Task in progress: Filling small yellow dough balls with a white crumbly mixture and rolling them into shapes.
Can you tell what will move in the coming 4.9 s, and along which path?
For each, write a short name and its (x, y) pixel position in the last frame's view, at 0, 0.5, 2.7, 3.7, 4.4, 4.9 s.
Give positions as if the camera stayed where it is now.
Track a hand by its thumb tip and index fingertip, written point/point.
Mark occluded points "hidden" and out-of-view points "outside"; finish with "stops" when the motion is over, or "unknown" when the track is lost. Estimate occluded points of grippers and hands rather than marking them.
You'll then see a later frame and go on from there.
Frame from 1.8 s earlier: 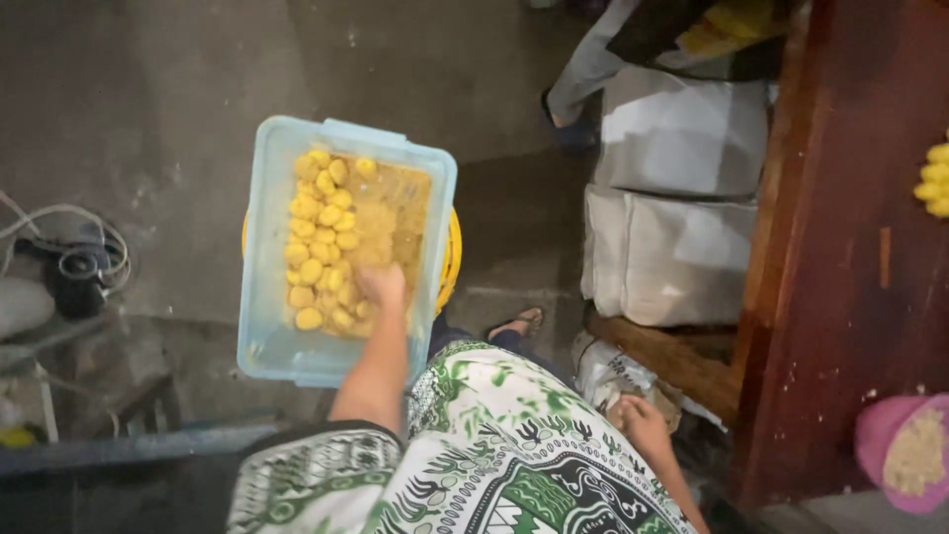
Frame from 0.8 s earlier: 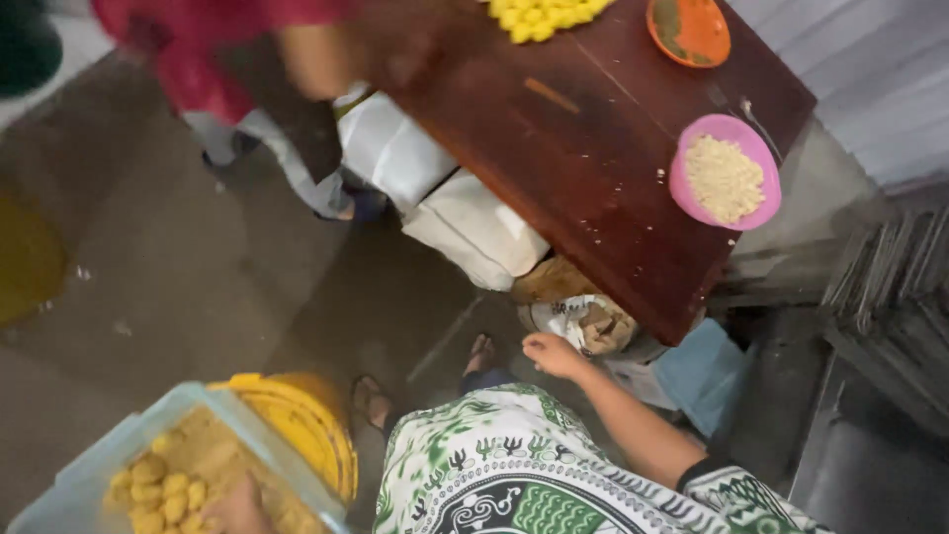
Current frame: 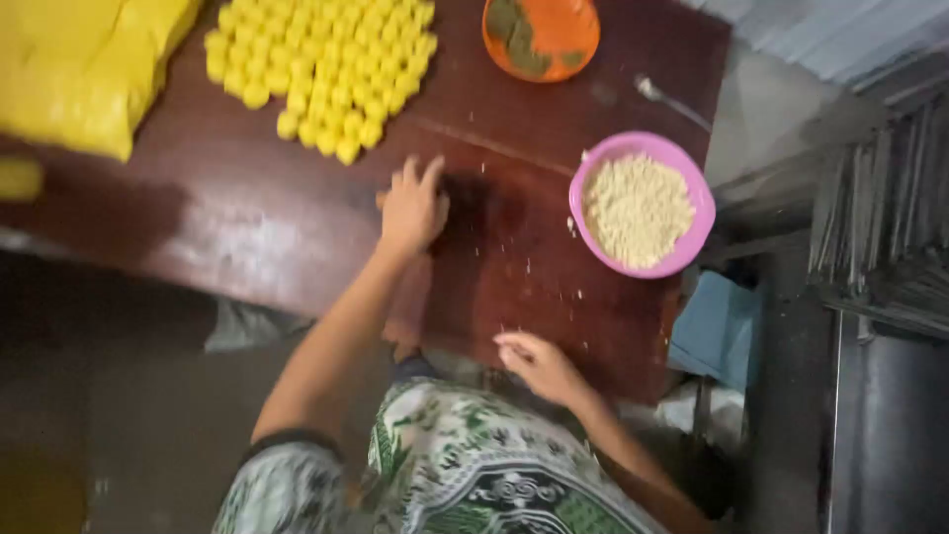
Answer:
yellow dough ball: hidden hidden hidden (488, 309) (494, 293) (518, 328)
yellow dough ball: hidden hidden hidden (502, 299) (558, 282) (558, 282)
left hand: (438, 198)/(437, 153) (438, 80)/(440, 67) (400, 394)/(375, 350) (494, 328)/(488, 292) (501, 312)/(489, 271) (529, 331)/(520, 292)
right hand: (506, 352)/(500, 339) (577, 376)/(574, 368) (432, 340)/(427, 322) (522, 315)/(519, 277) (584, 356)/(586, 339) (615, 355)/(616, 340)

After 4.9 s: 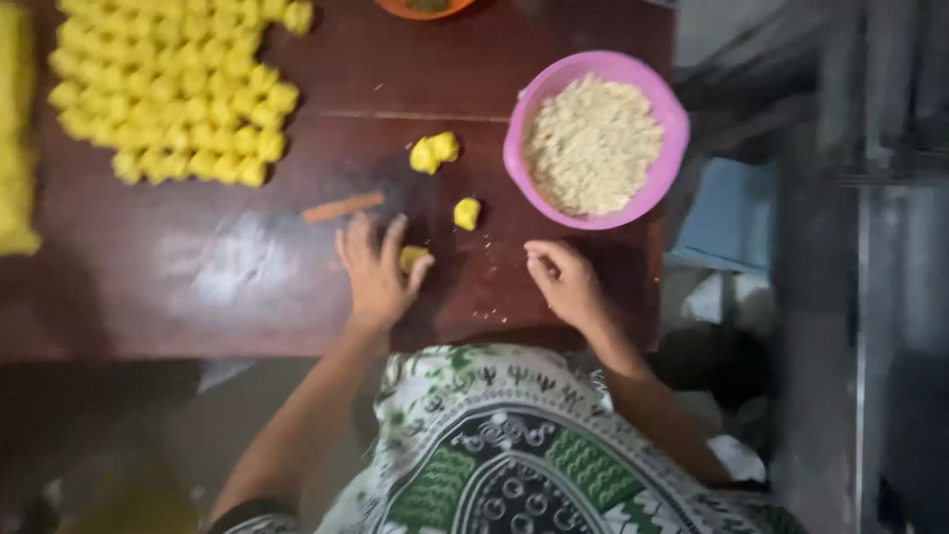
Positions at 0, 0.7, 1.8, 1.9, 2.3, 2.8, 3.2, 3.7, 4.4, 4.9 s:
yellow dough ball: (414, 260) hidden (597, 146) (616, 137) (618, 102) (632, 109) (649, 119) (573, 157) (409, 252) (416, 255)
left hand: (430, 259)/(403, 220) (495, 198)/(486, 151) (558, 153)/(567, 151) (576, 141)/(586, 140) (585, 138)/(585, 111) (588, 143)/(595, 112) (600, 148)/(608, 123) (524, 183)/(524, 151) (424, 275)/(421, 230) (426, 270)/(425, 252)
right hand: (531, 259)/(530, 243) (612, 262)/(616, 246) (640, 148)/(634, 139) (614, 144)/(615, 128) (604, 137)/(597, 117) (609, 148)/(601, 124) (626, 146)/(618, 130) (547, 194)/(548, 153) (448, 267)/(441, 246) (446, 264)/(441, 247)

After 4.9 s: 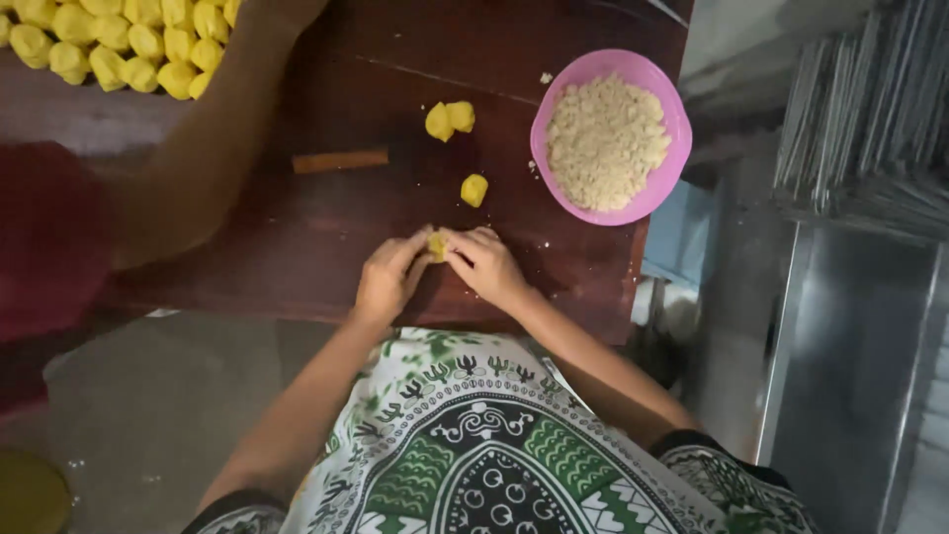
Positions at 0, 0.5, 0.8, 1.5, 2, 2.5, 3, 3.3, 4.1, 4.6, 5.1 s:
yellow dough ball: (436, 245) (429, 238) (414, 204) (407, 127) stops
yellow dough ball: (473, 190) (462, 179) (466, 198) (457, 223) (440, 229) (422, 236) (444, 237) (506, 201) (585, 147) (587, 148) (547, 160)
left hand: (427, 256)/(428, 237) (418, 242)/(408, 225) (402, 204)/(388, 199) (460, 238)/(462, 209) (479, 196)/(474, 145) (469, 164)/(455, 113) (445, 232)/(438, 216) (510, 190)/(507, 173) (592, 145)/(599, 119) (598, 149)/(607, 125) (546, 158)/(551, 134)
right hand: (448, 252)/(445, 234) (472, 209)/(474, 186) (467, 208)/(470, 184) (549, 259)/(553, 242) (600, 250)/(603, 239) (572, 156)/(580, 125) (590, 124)/(584, 115) (613, 141)/(611, 123) (610, 150)/(625, 122) (603, 151)/(607, 134) (558, 196)/(574, 145)

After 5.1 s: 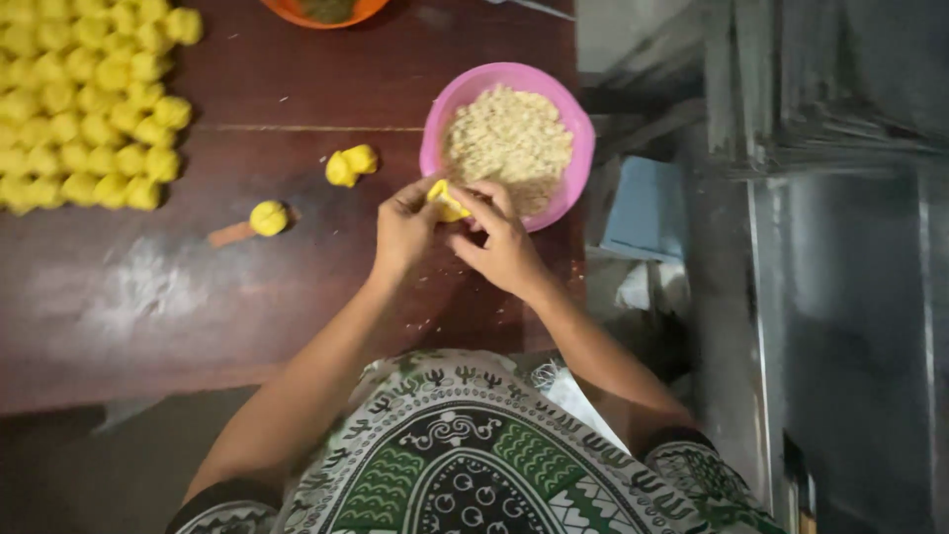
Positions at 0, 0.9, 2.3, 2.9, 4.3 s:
yellow dough ball: (448, 202) (363, 296) hidden (293, 198) (293, 198)
yellow dough ball: (341, 169) (341, 169) (341, 169) (359, 271) (396, 276)
left hand: (442, 202)/(443, 178) (342, 317)/(333, 289) (347, 211)/(329, 173) (364, 262)/(361, 250) (394, 267)/(390, 252)
right hand: (452, 239)/(452, 190) (358, 302)/(349, 287) (448, 291)/(442, 282) (417, 281)/(411, 272) (463, 156)/(459, 153)

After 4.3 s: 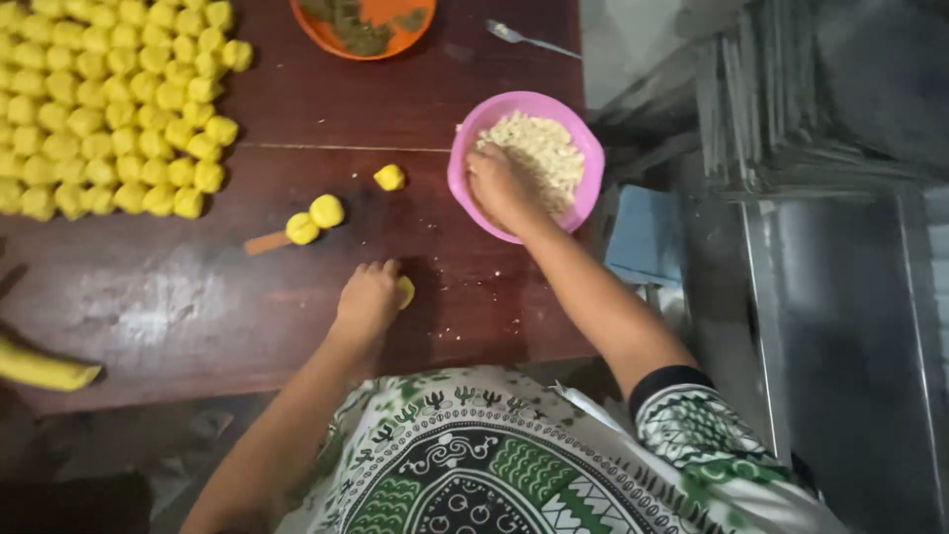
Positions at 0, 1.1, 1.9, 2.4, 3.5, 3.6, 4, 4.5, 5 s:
yellow dough ball: (403, 291) (495, 179) (454, 214) (372, 312) (351, 328) (363, 320) (330, 259) (273, 156) (273, 156)
yellow dough ball: (389, 178) (389, 178) (389, 178) (389, 178) (389, 178) (389, 178) (389, 178) (365, 197) (359, 244)
left hand: (400, 282)/(396, 267) (502, 180)/(499, 156) (444, 238)/(442, 188) (366, 312)/(368, 288) (357, 320)/(339, 295) (369, 331)/(368, 315) (321, 176)/(311, 141) (362, 203)/(356, 181) (385, 251)/(357, 206)
right hand: (467, 174)/(463, 171) (518, 183)/(508, 164) (464, 238)/(462, 194) (387, 328)/(381, 290) (392, 332)/(383, 308) (413, 304)/(405, 280) (441, 285)/(436, 274) (450, 288)/(444, 278) (471, 284)/(464, 273)

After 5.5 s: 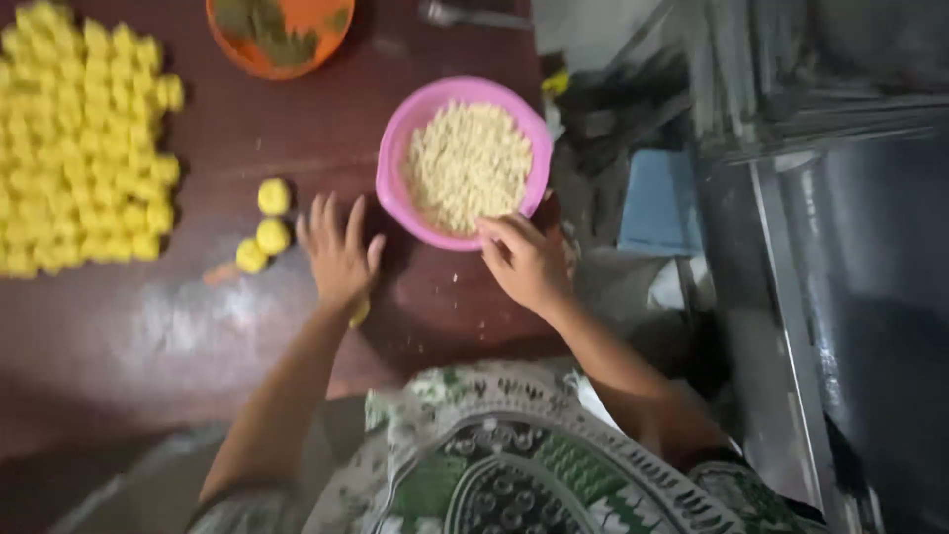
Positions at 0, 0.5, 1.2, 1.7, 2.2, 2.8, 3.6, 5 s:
yellow dough ball: (359, 311) (382, 307) (451, 192) (446, 190) (452, 198) (412, 226) (365, 322) hidden
left hand: (377, 239)/(353, 201) (375, 308)/(363, 288) (425, 176)/(444, 173) (447, 193)/(441, 165) (448, 199)/(446, 173) (404, 260)/(392, 202) (357, 348)/(332, 309) (331, 222)/(300, 180)
right hand: (484, 235)/(479, 219) (468, 153)/(467, 154) (454, 187)/(450, 168) (458, 190)/(457, 179) (461, 194)/(462, 186) (423, 232)/(412, 206) (373, 334)/(362, 312) (428, 292)/(420, 283)

